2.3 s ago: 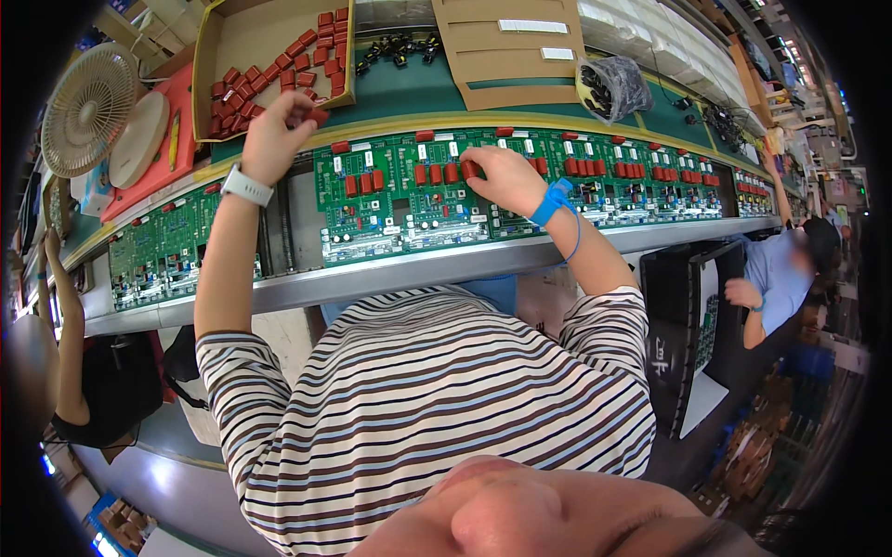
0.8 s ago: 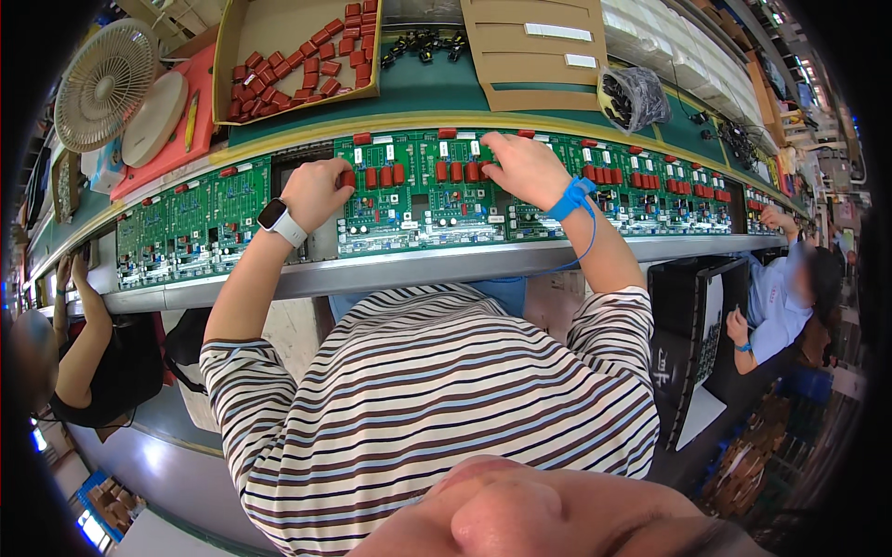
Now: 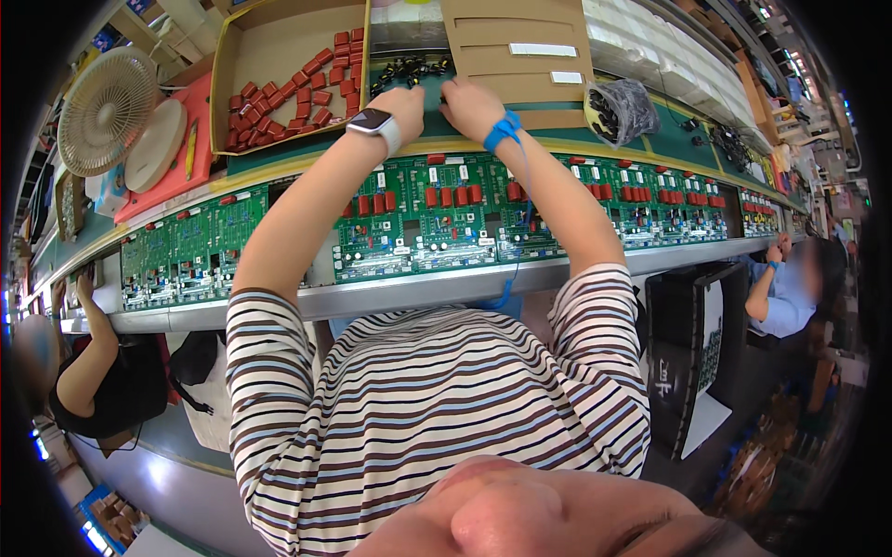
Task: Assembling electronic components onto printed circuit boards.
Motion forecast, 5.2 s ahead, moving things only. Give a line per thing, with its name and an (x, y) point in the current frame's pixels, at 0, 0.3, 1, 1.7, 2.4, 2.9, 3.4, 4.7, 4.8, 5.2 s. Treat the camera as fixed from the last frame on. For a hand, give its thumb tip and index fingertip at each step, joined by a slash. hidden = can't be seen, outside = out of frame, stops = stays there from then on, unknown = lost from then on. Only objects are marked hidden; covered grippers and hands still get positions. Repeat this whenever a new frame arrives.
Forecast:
small black and yellow inductor: hidden hidden (379, 200) (374, 227) hidden hidden (379, 224) (363, 235) stops
small black and yellow inductor: (445, 95) (466, 179) (454, 220) (459, 217) (459, 217) (459, 217) (459, 217) hidden hidden hidden
small black ring inductor: hidden hidden hidden hidden hidden hidden (598, 106) (464, 211) (452, 216) (449, 219)
left hand: (414, 110)/(412, 101) (415, 88)/(418, 80) (369, 205)/(380, 188) (369, 234)/(373, 218) (371, 240)/(376, 223) (408, 222)/(410, 195) (370, 218)/(376, 203) (353, 235)/(359, 226) (355, 237)/(361, 224) (332, 243)/(330, 216)
right hand: (445, 110)/(451, 102) (471, 189)/(466, 175) (465, 221)/(459, 215) (534, 142)/(536, 137) (599, 114)/(597, 109) (522, 133)/(516, 122) (583, 119)/(588, 118) (472, 207)/(467, 196) (460, 219)/(456, 210) (450, 223)/(449, 217)

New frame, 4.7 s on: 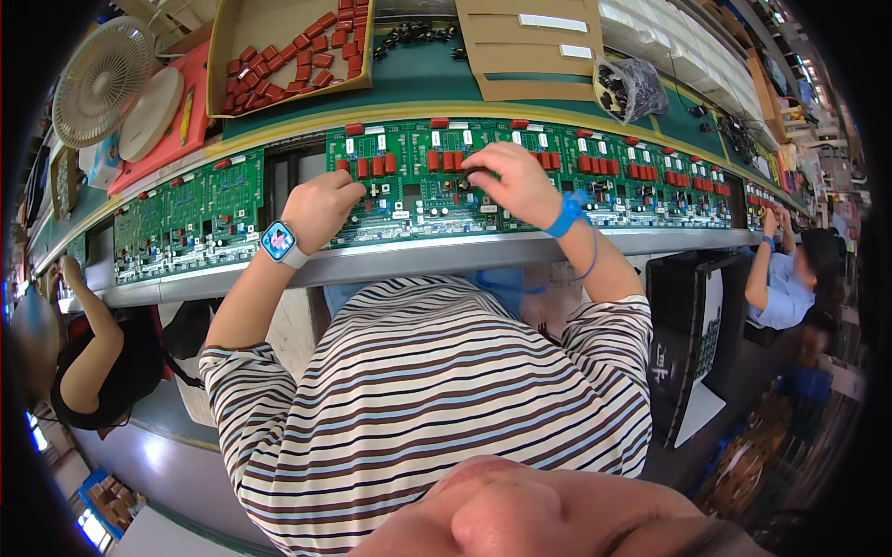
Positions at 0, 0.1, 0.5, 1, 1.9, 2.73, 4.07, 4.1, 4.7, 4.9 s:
green circuit board panel, sparsely populated: (203, 213) (203, 213) (203, 213) (203, 213) (239, 208) (304, 194) (309, 192) stops
small black ring inductor: (467, 178) (455, 184) (452, 187) (444, 188) (447, 180) stops
bunch of black and yellow inductors: (415, 35) (415, 35) (415, 35) (415, 35) (415, 35) (379, 43) (371, 62) (352, 68) stops
left hand: (352, 202)/(358, 193) (353, 203)/(360, 190) (330, 209)/(328, 182) (325, 218)/(321, 189) (196, 213)/(182, 215) (258, 181)/(237, 164) (258, 202)/(240, 181) (258, 202)/(240, 181) (265, 200)/(248, 176) (268, 200)/(252, 176)
right hand: (475, 174)/(470, 163) (463, 186)/(459, 177) (453, 191)/(452, 185) (447, 192)/(445, 182) (342, 252)/(351, 235) (375, 50)/(414, 22) (406, 56)/(409, 43) (426, 48)/(430, 38) (523, 47)/(540, 43) (518, 46)/(534, 43)

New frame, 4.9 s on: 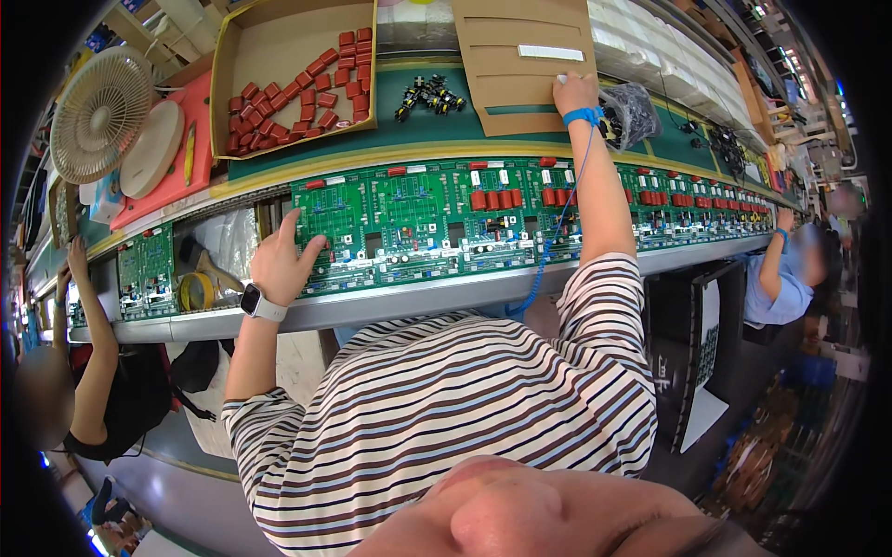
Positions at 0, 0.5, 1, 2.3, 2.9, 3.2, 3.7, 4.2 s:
small white connectors: (563, 79) (562, 79) (461, 105) (379, 175) (377, 182) (377, 181) (386, 180) hidden
small white connectors: (590, 84) (590, 84) (590, 84) (522, 78) (437, 166) (434, 165) stops
left hand: (320, 239)/(296, 211) (317, 240)/(294, 212) (395, 182)/(384, 140) (383, 185)/(380, 167) (389, 188)/(388, 171) stops
right hand: (554, 81)/(568, 77) (557, 80)/(570, 75) (462, 113)/(467, 95) (516, 81)/(519, 73) (429, 174)/(419, 166) (426, 174)/(419, 163) (429, 170)/(426, 158) (430, 171)/(433, 162)

